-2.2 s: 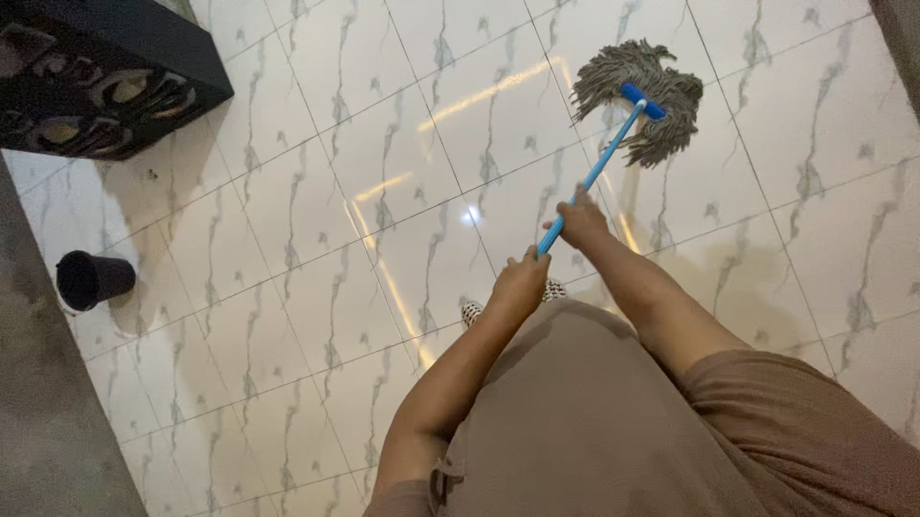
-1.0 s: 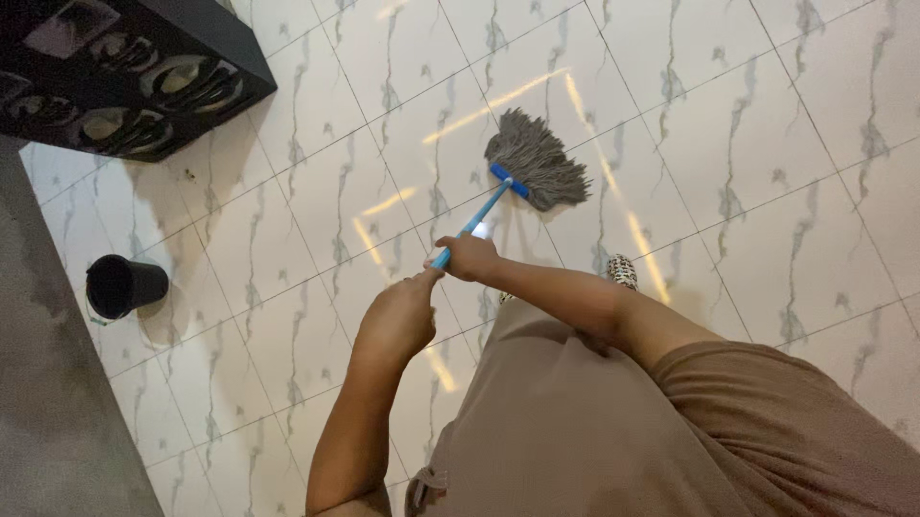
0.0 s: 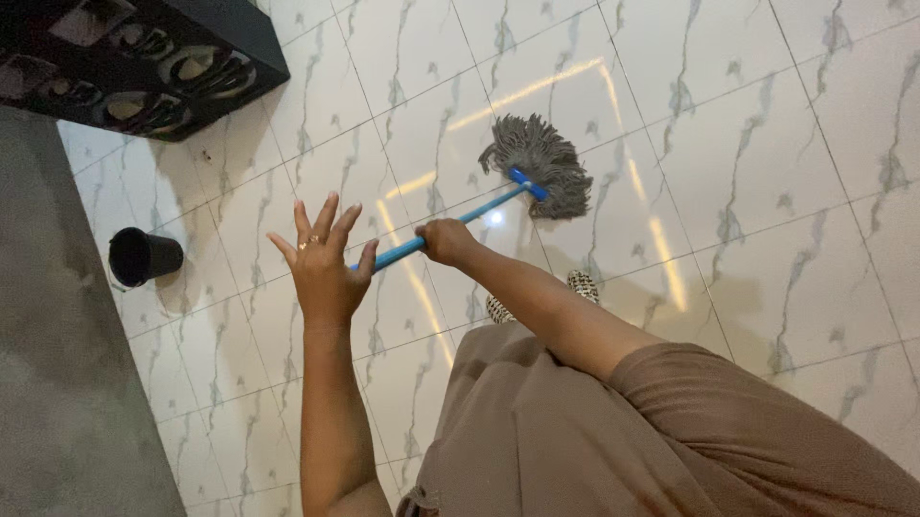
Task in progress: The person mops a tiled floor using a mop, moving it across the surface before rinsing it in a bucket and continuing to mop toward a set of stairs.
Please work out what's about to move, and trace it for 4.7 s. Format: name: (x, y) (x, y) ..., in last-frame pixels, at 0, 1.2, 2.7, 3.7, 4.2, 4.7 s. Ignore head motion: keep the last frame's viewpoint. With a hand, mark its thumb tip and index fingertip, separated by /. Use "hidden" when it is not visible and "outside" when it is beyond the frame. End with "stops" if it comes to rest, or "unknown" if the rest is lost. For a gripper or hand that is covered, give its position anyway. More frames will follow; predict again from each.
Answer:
string mop with blue handle: (520, 190) (667, 145) (562, 168) (666, 131) (632, 131) (495, 179)
left hand: (377, 244)/(359, 211) (513, 284)/(515, 265) (414, 298)/(410, 270) (586, 212)/(619, 207) (559, 244)/(576, 253) (405, 308)/(420, 302)
right hand: (422, 246)/(425, 242) (547, 253)/(536, 234) (457, 267)/(459, 263) (607, 188)/(614, 180) (552, 209)/(547, 199) (425, 253)/(415, 243)

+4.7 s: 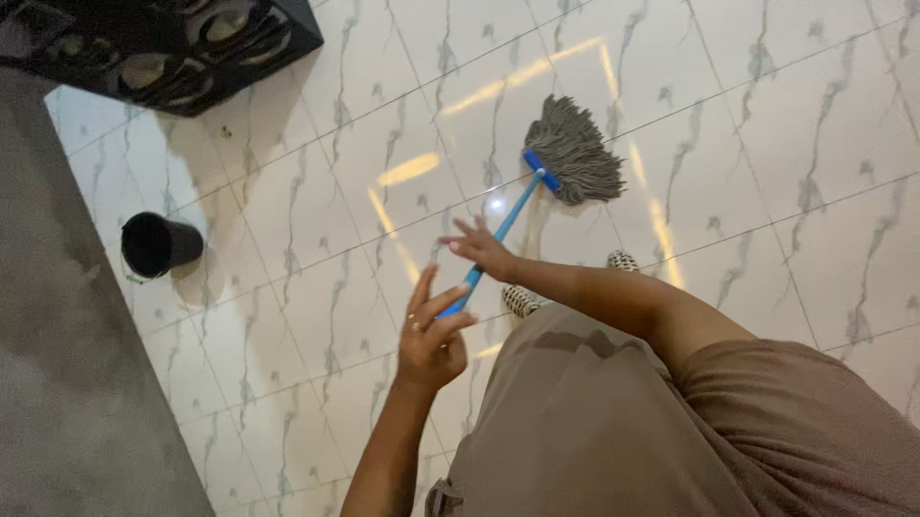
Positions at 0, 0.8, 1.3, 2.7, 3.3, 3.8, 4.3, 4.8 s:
string mop with blue handle: (538, 177) (510, 179) (603, 114) (537, 183) (507, 197) (553, 144) (678, 48) (679, 44)
left hand: (450, 318)/(469, 314) (350, 323)/(376, 300) (478, 229)/(510, 211) (461, 345)/(468, 309) (395, 386)/(390, 345) (428, 329)/(420, 291) (587, 203)/(607, 173) (634, 168)/(643, 139)
right hand: (457, 253)/(444, 242) (413, 290)/(421, 279) (497, 216)/(514, 214) (457, 303)/(428, 285) (424, 338)/(433, 329) (456, 282)/(464, 280) (591, 174)/(596, 170) (591, 162)/(584, 131)

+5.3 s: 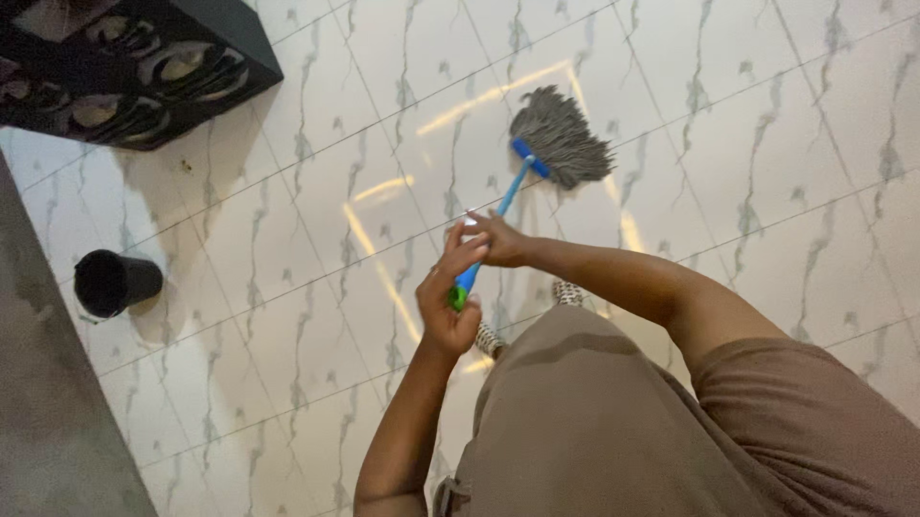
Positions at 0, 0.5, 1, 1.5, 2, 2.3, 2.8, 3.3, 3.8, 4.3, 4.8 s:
string mop with blue handle: (526, 165) (409, 239) (409, 247) (474, 214) (603, 141) (661, 125) (635, 140) (530, 195) (416, 251) (414, 253) (488, 200)
left hand: (470, 296)/(481, 250) (379, 364)/(372, 309) (363, 351)/(377, 328) (374, 349)/(388, 338) (483, 275)/(502, 261) (558, 237)/(584, 229) (553, 246)/(582, 243) (480, 288)/(512, 283) (420, 330)/(440, 318) (367, 381)/(377, 369) (382, 341)/(395, 336)
right hand: (464, 262)/(451, 237) (387, 321)/(372, 301) (383, 319)/(399, 312) (402, 308)/(428, 306) (501, 240)/(519, 240) (564, 218)/(562, 192) (551, 225)/(554, 192) (483, 272)/(470, 250) (415, 312)/(411, 301) (394, 329)/(411, 323) (435, 292)/(439, 291)

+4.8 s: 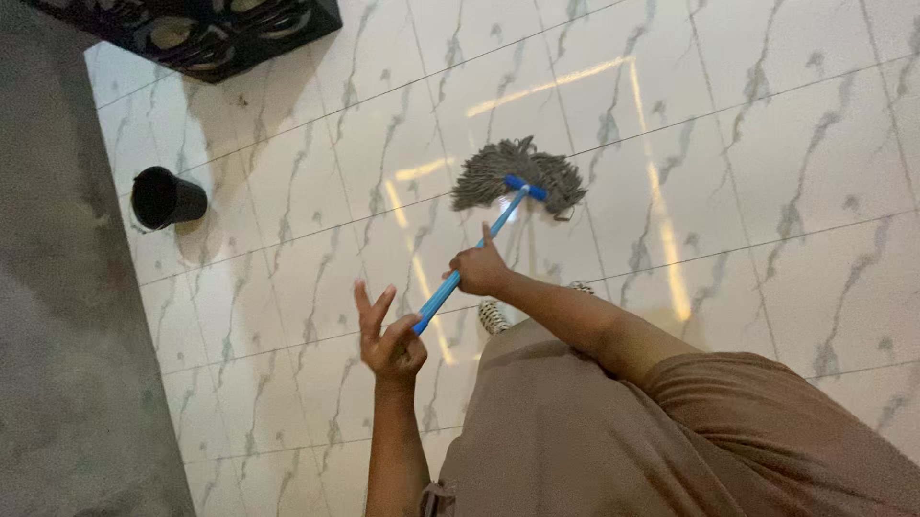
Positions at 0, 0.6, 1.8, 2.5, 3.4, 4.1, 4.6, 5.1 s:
string mop with blue handle: (520, 192) (702, 134) (449, 196) (407, 223) (656, 157) (696, 152) (619, 163) (496, 190)
left hand: (400, 322)/(414, 318) (594, 240)/(592, 208) (441, 329)/(463, 305) (362, 352)/(380, 334) (523, 269)/(542, 259) (597, 228)/(609, 247) (561, 274)/(564, 290) (492, 299)/(492, 314)
right hand: (453, 279)/(458, 279) (603, 205)/(613, 207) (446, 275)/(430, 266) (391, 309)/(410, 299) (551, 234)/(566, 233) (611, 189)/(614, 173) (557, 229)/(567, 200) (478, 252)/(469, 224)

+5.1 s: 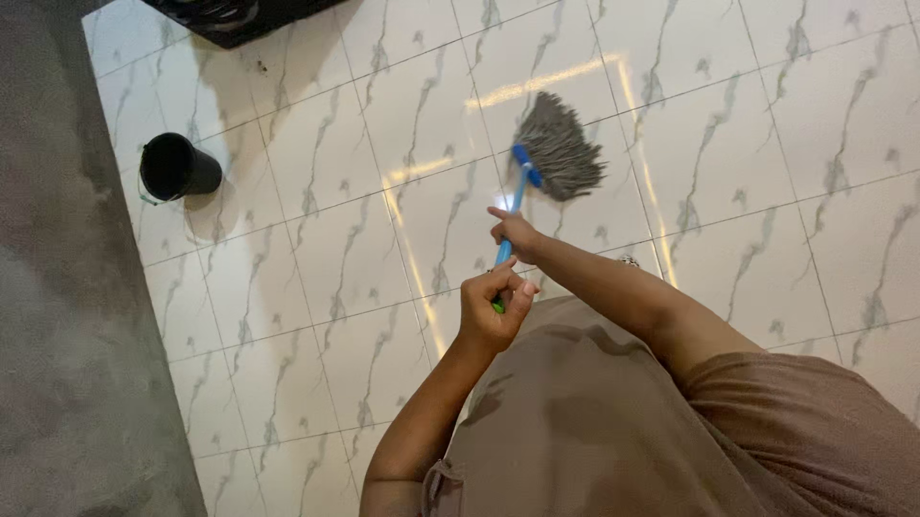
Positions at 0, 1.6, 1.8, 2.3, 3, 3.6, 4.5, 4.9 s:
string mop with blue handle: (525, 171) (556, 157) (555, 140) (502, 162) (470, 171) (578, 102) (452, 131) (382, 151)
left hand: (528, 282)/(524, 299) (475, 283)/(476, 268) (487, 274)/(494, 270) (421, 280)/(435, 287) (379, 294)/(377, 276) (509, 213)/(514, 212) (374, 223)/(380, 224) (358, 241)/(363, 234)
right hand: (496, 237)/(487, 209) (496, 223)/(504, 225) (509, 201)/(511, 205) (467, 227)/(467, 232) (436, 233)/(436, 229) (529, 168)/(535, 154) (422, 210)/(432, 188) (391, 216)/(405, 214)

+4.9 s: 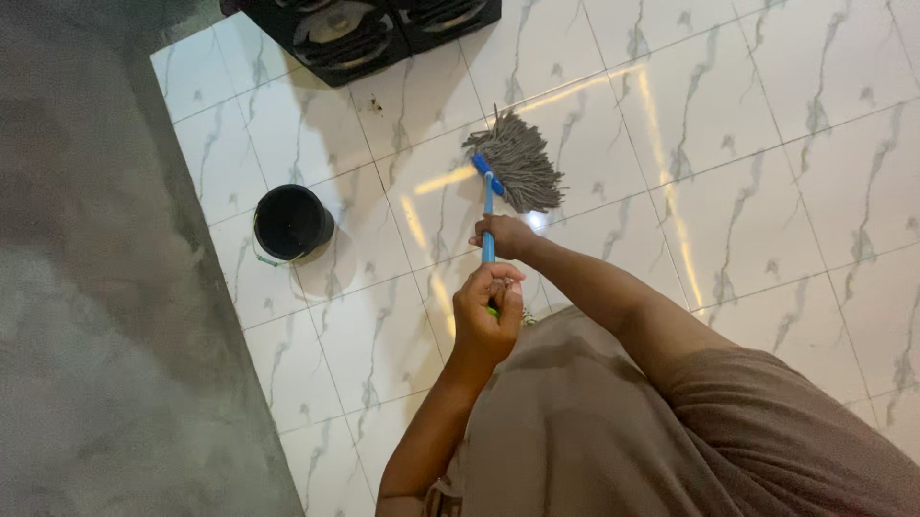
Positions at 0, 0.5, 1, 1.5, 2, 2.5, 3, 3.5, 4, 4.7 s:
string mop with blue handle: (489, 181) (513, 184) (554, 158) (657, 72) (628, 68) (505, 92) (460, 143) (520, 110) (636, 77) (642, 78)
left hand: (514, 284)/(518, 277) (474, 290)/(478, 278) (504, 287)/(511, 282) (617, 209)/(615, 212) (587, 193)/(581, 208) (499, 241)/(501, 258) (388, 266)/(398, 269) (396, 267)/(407, 267) (553, 197)/(562, 198) (569, 169)/(576, 194)
right hand: (472, 243)/(483, 240) (468, 253)/(479, 247) (493, 248)/(502, 240) (580, 170)/(594, 151) (554, 169)/(570, 141) (473, 202)/(482, 188) (419, 239)/(432, 227) (448, 218)/(461, 208) (556, 169)/(567, 167) (558, 158)/(574, 160)

